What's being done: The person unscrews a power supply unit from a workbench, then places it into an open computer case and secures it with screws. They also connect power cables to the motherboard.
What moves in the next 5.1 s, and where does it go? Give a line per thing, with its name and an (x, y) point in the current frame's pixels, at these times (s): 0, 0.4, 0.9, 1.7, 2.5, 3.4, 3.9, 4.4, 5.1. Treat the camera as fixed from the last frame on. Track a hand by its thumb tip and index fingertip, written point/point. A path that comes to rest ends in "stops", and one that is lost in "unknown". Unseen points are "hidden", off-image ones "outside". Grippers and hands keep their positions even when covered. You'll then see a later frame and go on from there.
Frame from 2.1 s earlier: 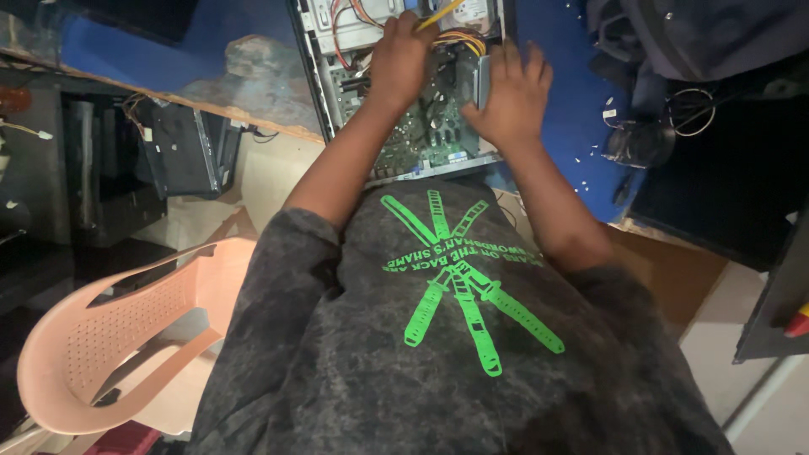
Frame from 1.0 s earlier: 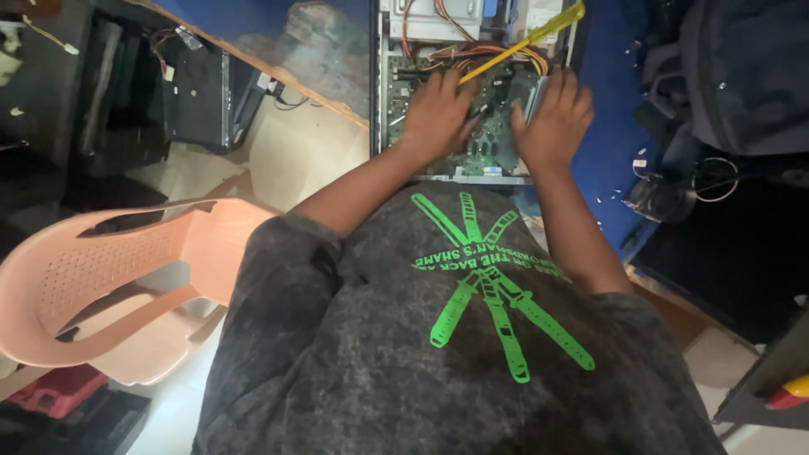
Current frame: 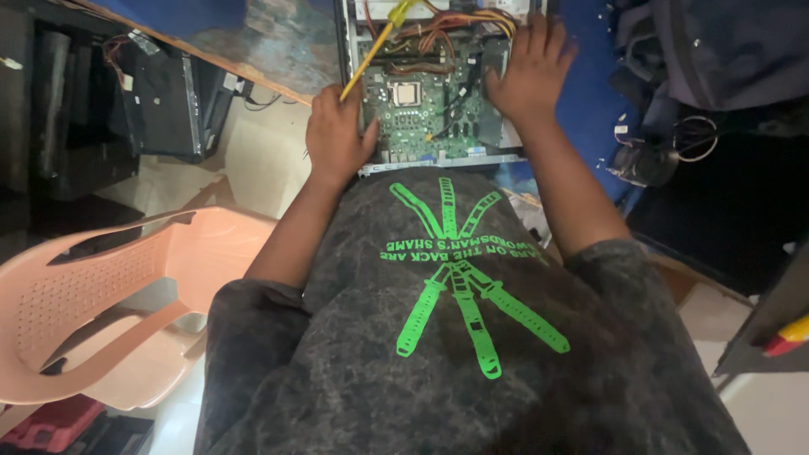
yellow screwdriver: (369, 58) (372, 55) (375, 58) (372, 57) (381, 54) (382, 65) (379, 67) (378, 68) (390, 68)
open desktop computer case: (442, 48) (444, 49) (446, 50) (447, 46) (458, 37) (457, 47) (453, 53) (454, 57) (460, 61)
grey metal power supply unit: (508, 101) (505, 101) (507, 98) (515, 96) (531, 100) (533, 108) (519, 120) (521, 120) (527, 124)
left hand: (377, 124)/(358, 82) (380, 120)/(363, 77) (385, 118)/(369, 76) (384, 116)/(368, 74) (387, 116)/(372, 75) (385, 120)/(374, 86) (381, 118)/(373, 84) (379, 122)/(370, 83) (388, 120)/(384, 84)
right hand: (491, 72)/(524, 27) (480, 86)/(510, 34) (490, 87)/(510, 33) (503, 73)/(530, 45) (477, 101)/(499, 65) (449, 132)/(459, 91) (518, 38)/(560, 3) (508, 90)/(533, 70) (523, 84)/(551, 70)

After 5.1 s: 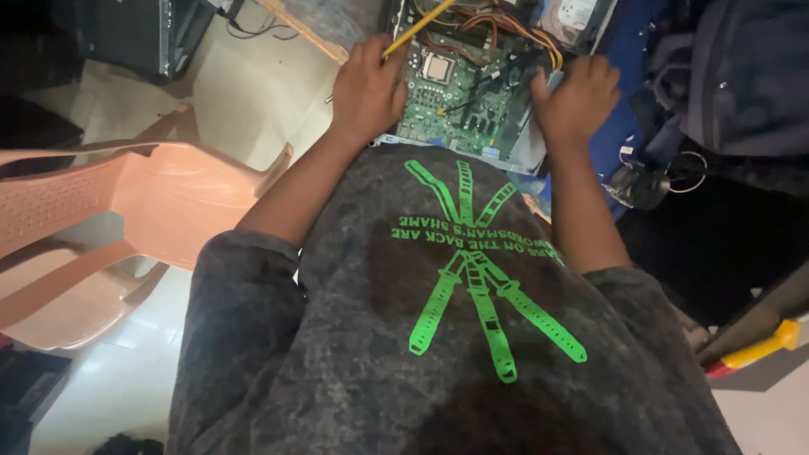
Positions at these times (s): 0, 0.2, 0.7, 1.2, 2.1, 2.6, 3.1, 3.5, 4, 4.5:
yellow screwdriver: (415, 28) (415, 34) (407, 32) (417, 23) (423, 31) (404, 30) (386, 28) (392, 28) (502, 32) (521, 3)
open desktop computer case: (487, 38) (488, 42) (486, 43) (492, 38) (493, 43) (484, 41) (473, 40) (461, 34) (434, 27) (418, 20)
grey metal power supply unit: (533, 120) (533, 123) (535, 122) (538, 115) (543, 116) (547, 112) (526, 114) (513, 110) (494, 104) (487, 112)
left hand: (401, 85)/(405, 44) (403, 91)/(404, 49) (401, 88)/(402, 45) (404, 83)/(406, 40) (404, 92)/(409, 50) (386, 90)/(389, 47) (363, 91)/(374, 47) (367, 86)/(373, 49) (482, 86)/(486, 47) (514, 70)/(521, 15)
right hand: (539, 77)/(570, 70) (529, 87)/(563, 73) (514, 99)/(559, 64) (522, 92)/(566, 60) (594, 45)/(633, 32) (492, 73)/(539, 16) (481, 79)/(514, 27) (534, 64)/(557, 53) (515, 79)/(513, 94) (495, 83)/(507, 93)

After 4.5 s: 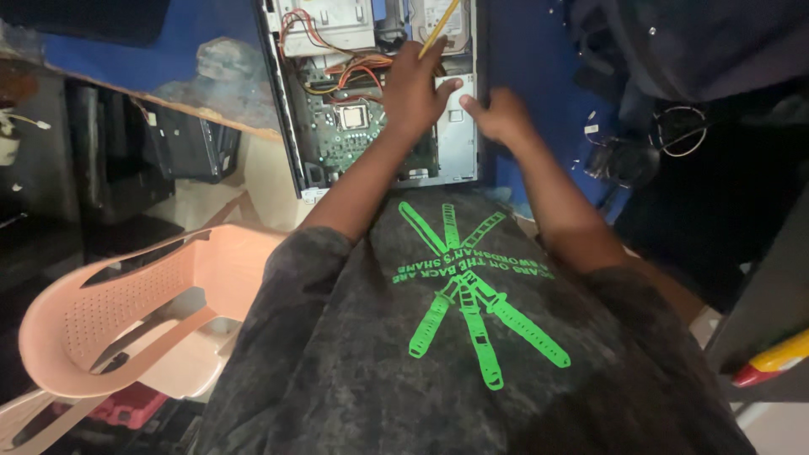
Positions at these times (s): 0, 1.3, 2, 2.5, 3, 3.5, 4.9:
yellow screwdriver: (440, 25) (442, 34) (459, 28) (274, 153) (248, 158) (298, 98) (306, 105)
open desktop computer case: (373, 71) (379, 84) (389, 67) (401, 69) (401, 69) (416, 66) (404, 79)
grey metal power supply unit: (456, 129) (462, 139) (472, 118) (473, 130) (470, 121) (494, 115) (498, 108)
left hand: (460, 84)/(443, 36) (468, 101)/(450, 82) (464, 87)/(451, 58) (314, 216)/(303, 202) (299, 209)/(282, 195) (346, 159)/(310, 137) (346, 160)/(316, 124)
right hand: (459, 99)/(483, 102) (461, 122)/(488, 122) (469, 98)/(503, 83) (437, 78)/(455, 88) (447, 91)/(462, 89) (479, 103)/(502, 66) (503, 91)/(535, 54)

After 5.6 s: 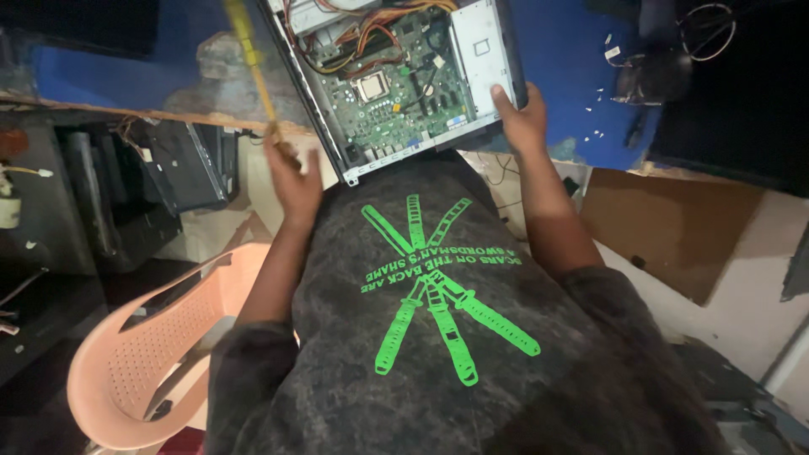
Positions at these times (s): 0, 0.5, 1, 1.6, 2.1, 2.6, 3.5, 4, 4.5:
yellow screwdriver: (262, 88) (475, 132) (616, 102) (572, 20) (672, 39) (632, 25) outside (538, 1) (538, 1)
open desktop computer case: (386, 44) (392, 20) stops
bundle of multicolored power cables: (394, 15) (394, 15) (394, 15) (394, 15) (403, 5) (383, 20) (370, 41) (366, 49) (377, 51)
left hand: (316, 151)/(275, 125) (408, 154)/(417, 135) (525, 112)/(550, 61) (513, 59)/(532, 35) (468, 49)/(462, 5) (462, 47)/(459, 3) (444, 20)/(440, 4) (468, 10)/(449, 11) outside
right hand: (495, 86)/(510, 80) (582, 124)/(572, 80) (713, 166)/(669, 169) (599, 66)/(608, 96) (694, 97)/(697, 121) (610, 11)/outside outside (473, 72)/(499, 11) (461, 62)/outside

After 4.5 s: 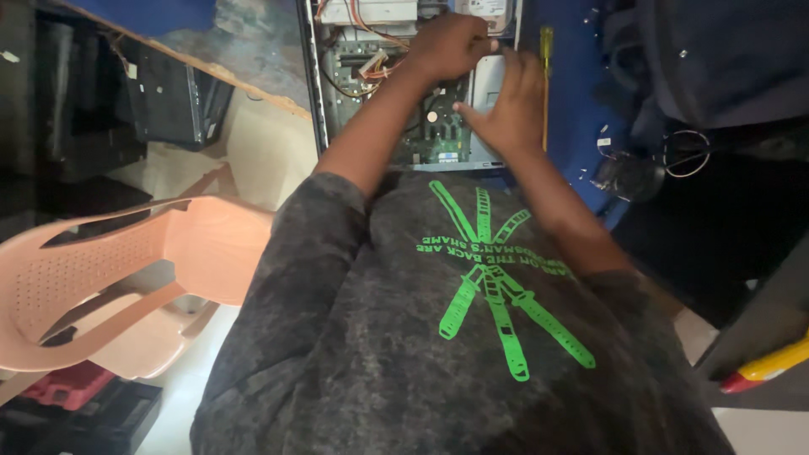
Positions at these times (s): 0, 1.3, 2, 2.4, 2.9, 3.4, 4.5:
bundle of multicolored power cables: (389, 66) (460, 29) (447, 32) stops
left hand: (504, 44)/(489, 41) (447, 68)/(464, 25) (447, 119)/(467, 79) (452, 93)/(462, 76) (448, 94)/(461, 79) (448, 100)/(447, 86) (446, 69)/(456, 57)
right hand: (464, 104)/(509, 50) (489, 96)/(547, 41) (486, 101)/(548, 49) (488, 107)/(549, 51) (484, 106)/(552, 53) (489, 108)/(550, 54) (489, 101)/(528, 41)

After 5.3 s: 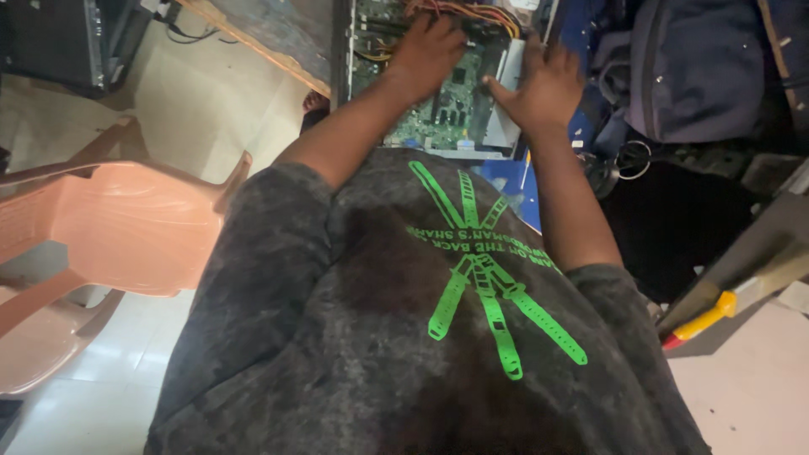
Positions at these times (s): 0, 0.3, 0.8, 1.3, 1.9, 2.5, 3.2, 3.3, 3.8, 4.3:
yellow screwdriver: (545, 79) (545, 79) (545, 79) (545, 79) (545, 79) (545, 79) (545, 79) (545, 79) (545, 79) (533, 140)
open desktop computer case: (445, 40) (445, 40) (445, 40) (445, 40) (445, 40) (440, 23) (465, 30) (462, 31) (500, 55) (478, 69)
grey metal power supply unit: (508, 95) (507, 91) (497, 97) (501, 95) (499, 98) (501, 86) (491, 98) (491, 98) (488, 105) (487, 107)
bundle of multicolored power cables: (475, 11) (477, 10) (466, 10) (479, 17) (468, 13) (462, 6) (429, 16) (427, 14) (446, 18) (446, 18)
left hand: (454, 57)/(465, 44) (451, 55)/(465, 41) (449, 55)/(462, 44) (449, 59)/(462, 47) (440, 66)/(448, 52) (473, 85)/(492, 43) (471, 66)/(507, 29) (465, 64)/(504, 28) (466, 158)/(501, 88) (437, 153)/(498, 109)
right hand: (491, 86)/(534, 36) (490, 78)/(528, 27) (482, 81)/(516, 32) (485, 76)/(515, 24) (490, 62)/(514, 17) (482, 84)/(555, 47) (495, 98)/(546, 74) (498, 111)/(534, 93) (493, 174)/(511, 168) (503, 168)/(503, 164)

